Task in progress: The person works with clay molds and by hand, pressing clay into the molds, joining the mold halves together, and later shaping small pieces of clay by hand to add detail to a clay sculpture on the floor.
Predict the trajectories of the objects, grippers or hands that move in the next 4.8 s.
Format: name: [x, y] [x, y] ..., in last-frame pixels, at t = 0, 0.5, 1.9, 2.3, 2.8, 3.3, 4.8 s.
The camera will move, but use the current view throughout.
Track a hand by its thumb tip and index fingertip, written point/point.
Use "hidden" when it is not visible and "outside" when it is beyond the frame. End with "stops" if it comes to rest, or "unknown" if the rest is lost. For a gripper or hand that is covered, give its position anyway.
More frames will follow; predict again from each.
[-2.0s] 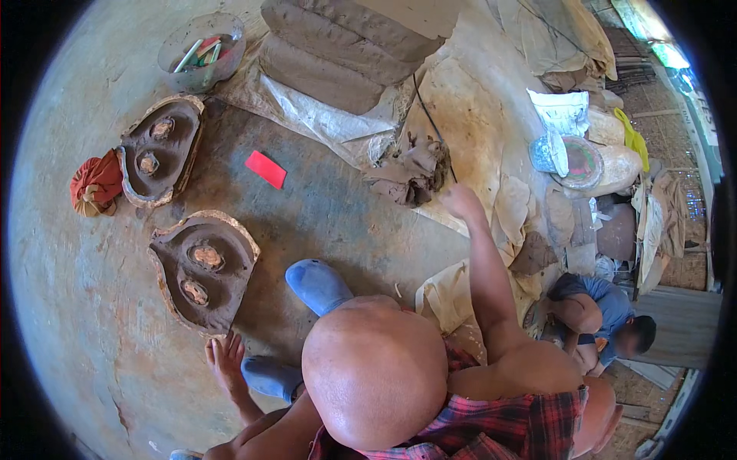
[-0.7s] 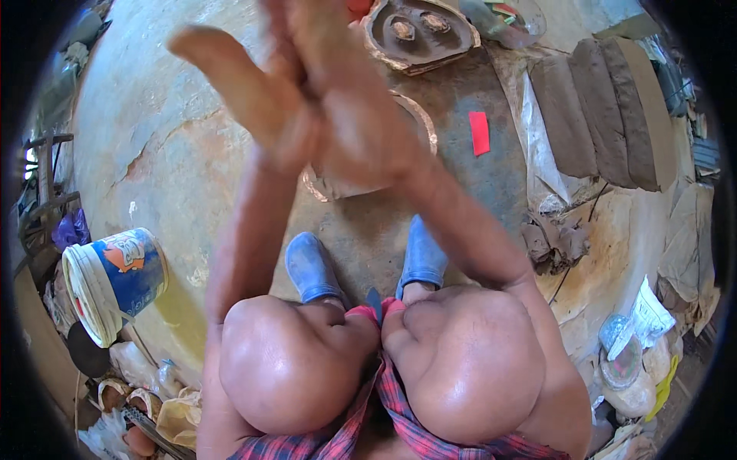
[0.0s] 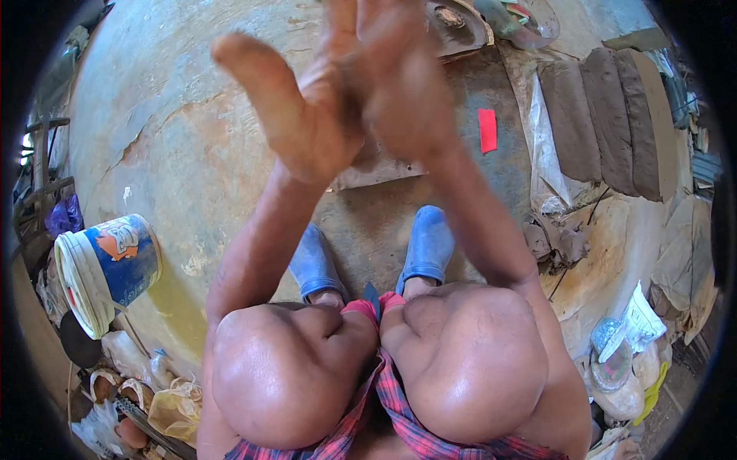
clay-lined mold half: [374, 170] [374, 170] [375, 130] [379, 130] [387, 140] [382, 141] [376, 142]
clay coil: [355, 98] [378, 85] [354, 176] [363, 178] [425, 163] [418, 165] hidden
left hand: [180, 88]/outside [283, 59]/[374, 23] [324, 175]/[330, 165] [333, 183]/[331, 173] [389, 210]/[394, 205] stops
right hand: [299, 101]/outside [352, 63]/outside [378, 187]/[356, 173] [388, 184]/[369, 166] [408, 178]/[433, 171] [408, 171]/[431, 169] [423, 137]/[441, 130]

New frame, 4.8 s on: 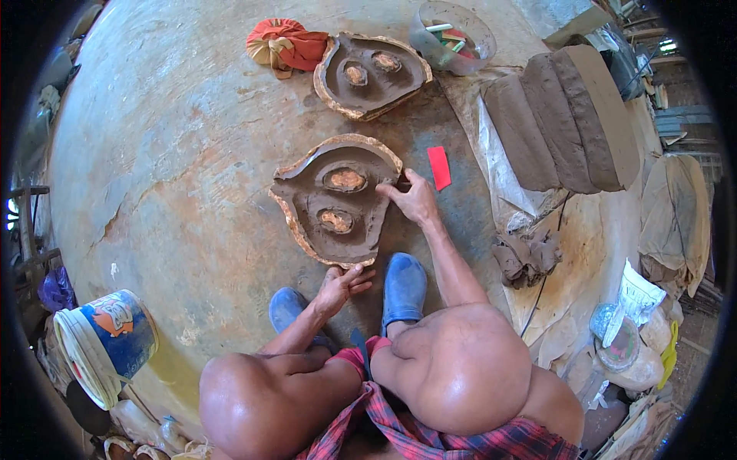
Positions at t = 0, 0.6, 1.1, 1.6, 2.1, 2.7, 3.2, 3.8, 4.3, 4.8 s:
clay-lined mold half: [339, 200] [340, 199] [347, 199] [348, 196] [355, 202] [352, 199] [351, 198] stops
right hand: [380, 189]/[397, 178] [382, 173]/[399, 171] [409, 202]/[394, 169] [409, 226]/[381, 191] [404, 246]/[379, 218] [395, 265]/[368, 236] [374, 284]/[362, 239] [401, 198]/[394, 187] [410, 239]/[381, 212] [399, 258]/[373, 229]

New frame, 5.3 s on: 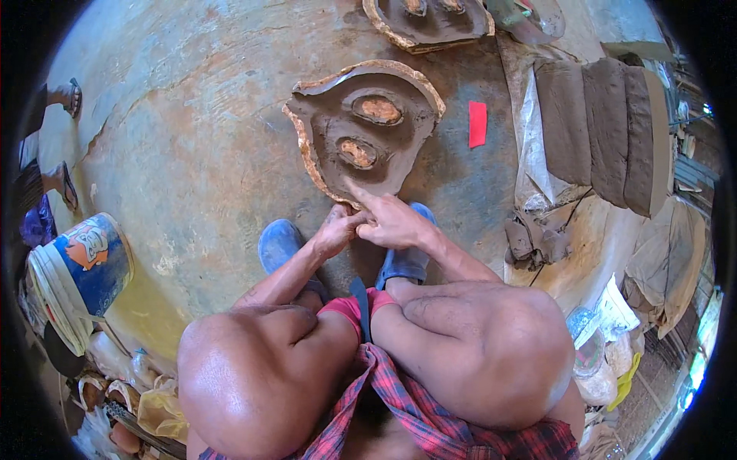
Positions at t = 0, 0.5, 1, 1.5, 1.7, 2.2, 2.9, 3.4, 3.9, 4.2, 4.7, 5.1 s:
clay-lined mold half: [366, 131] [364, 134] [361, 119] [346, 132] [340, 133] [338, 139] [334, 147] [321, 158] [331, 139] [333, 132] [341, 132] [341, 132]
red plastic scraper: [477, 123] [477, 123] [477, 122] [505, 124] [511, 105] [304, 91] [288, 100] [273, 117] [287, 147] [312, 191] [403, 96] [466, 148]
small clay scrap: hidden hidden hidden hidden hidden hidden hidden hidden hidden [318, 191] [301, 198] [246, 155]
left hand: [370, 215]/[377, 215] [374, 207]/[378, 202] [289, 156]/[301, 155] [268, 95]/[274, 99] [294, 130]/[282, 123] [315, 129]/[286, 121] [320, 143]/[293, 131] [340, 189]/[304, 172] [354, 200]/[328, 176] [351, 197]/[333, 182] [306, 206]/[309, 193] [238, 149]/[258, 147]
right hand: [366, 229]/[351, 178] [397, 162]/[398, 156] [470, 138]/[486, 131] [501, 131]/[499, 137] [495, 124]/[501, 135] [309, 105]/[294, 80] [298, 108]/[274, 83] [296, 121]/[260, 108] [295, 147]/[280, 141] [321, 199]/[308, 187] [411, 110]/[406, 95] [476, 137]/[484, 120]

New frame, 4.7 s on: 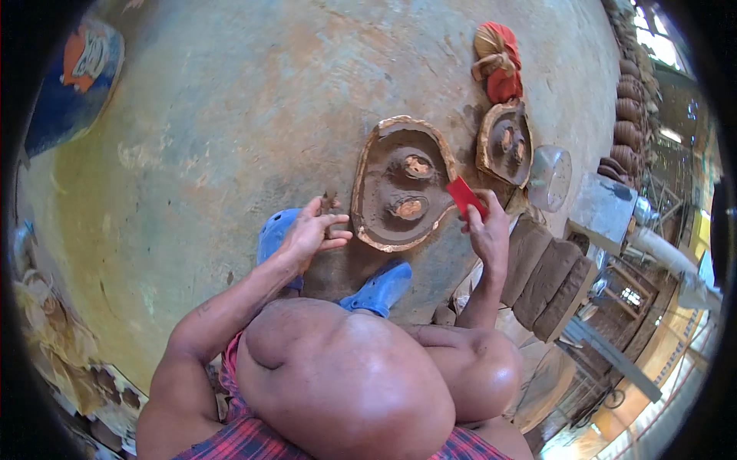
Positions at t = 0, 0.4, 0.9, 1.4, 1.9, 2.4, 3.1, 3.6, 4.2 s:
clay-lined mold half: [405, 185] [405, 185] [405, 185] [405, 185] [405, 185] [405, 185] [390, 186] [396, 186] [401, 186]
red plastic scraper: [465, 197] [458, 244] [466, 249] stops
small clay scrap: [329, 204] [351, 145] [410, 229] [391, 228] [386, 220] [338, 144] hidden hidden hidden
left hand: [334, 215]/[336, 203] [357, 137]/[359, 146] [422, 207]/[426, 213] [417, 203]/[401, 172] [397, 222]/[399, 176] [361, 134]/[363, 114] [384, 113]/[375, 117] stops
right hand: [465, 209]/[466, 196] [469, 242]/[479, 234] [412, 235]/[429, 213] [399, 237]/[411, 212] [395, 236]/[399, 214] [443, 198]/[449, 188] [407, 141]/[419, 134] [401, 140]/[430, 100] [406, 136]/[453, 118]

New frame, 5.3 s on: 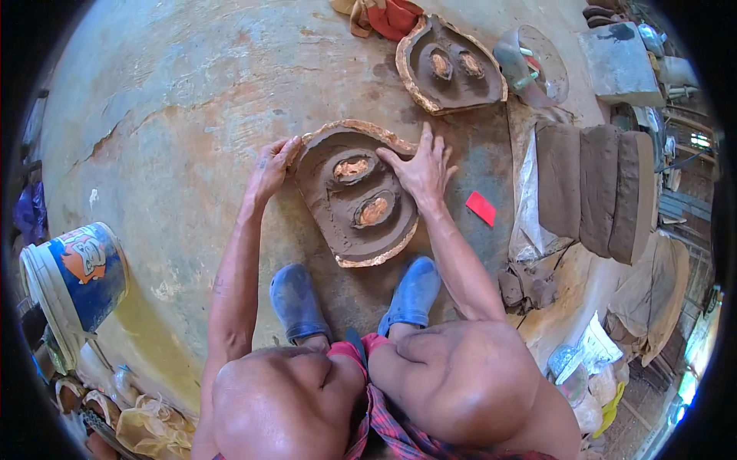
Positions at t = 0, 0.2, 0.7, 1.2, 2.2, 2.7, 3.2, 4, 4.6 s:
small clay scrap: [288, 163] [259, 146] [321, 224] [267, 190] hidden hidden hidden hidden hidden
left hand: [299, 137]/[304, 148] [270, 140]/[264, 127] [327, 229]/[331, 189] [272, 164]/[281, 174] [285, 156]/[292, 156] stops
right hand: [380, 150]/[429, 118] [395, 126]/[430, 93] [333, 241]/[324, 218] [393, 178]/[395, 165] [399, 163]/[408, 138] [387, 158]/[397, 134] [374, 148]/[396, 140] [352, 143]/[385, 130] [368, 149]/[401, 135]

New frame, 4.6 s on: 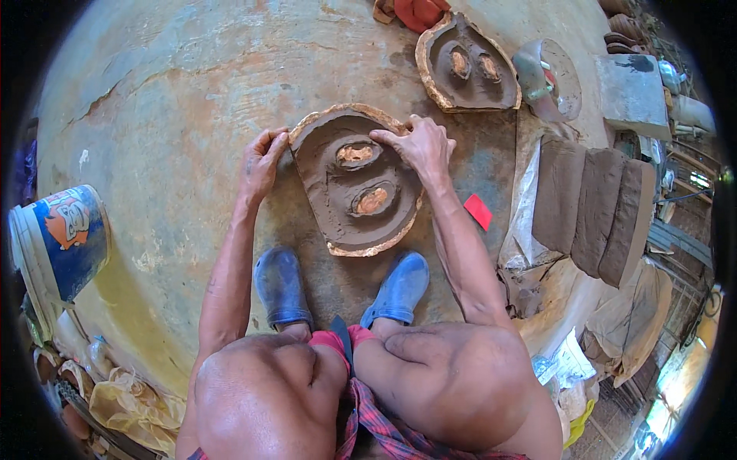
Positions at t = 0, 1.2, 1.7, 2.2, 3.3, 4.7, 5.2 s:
clay-lined mold half: [357, 179] [357, 177] [378, 178] [378, 178] [361, 222] [339, 213] [339, 213]
small clay scrap: hidden [283, 151] [372, 217] hidden hidden hidden hidden
left hand: [284, 136]/[290, 134] [281, 133]/[287, 132] [391, 228]/[394, 183] [294, 173]/[294, 190] [283, 209]/[290, 205] [266, 152]/[263, 163] [429, 60]/[413, 60]
right hand: [372, 137]/[406, 128] [393, 152]/[417, 132] [389, 245]/[386, 213] [518, 271]/[527, 266] [426, 254]/[456, 210] [497, 129]/[502, 114] [513, 78]/[507, 96]

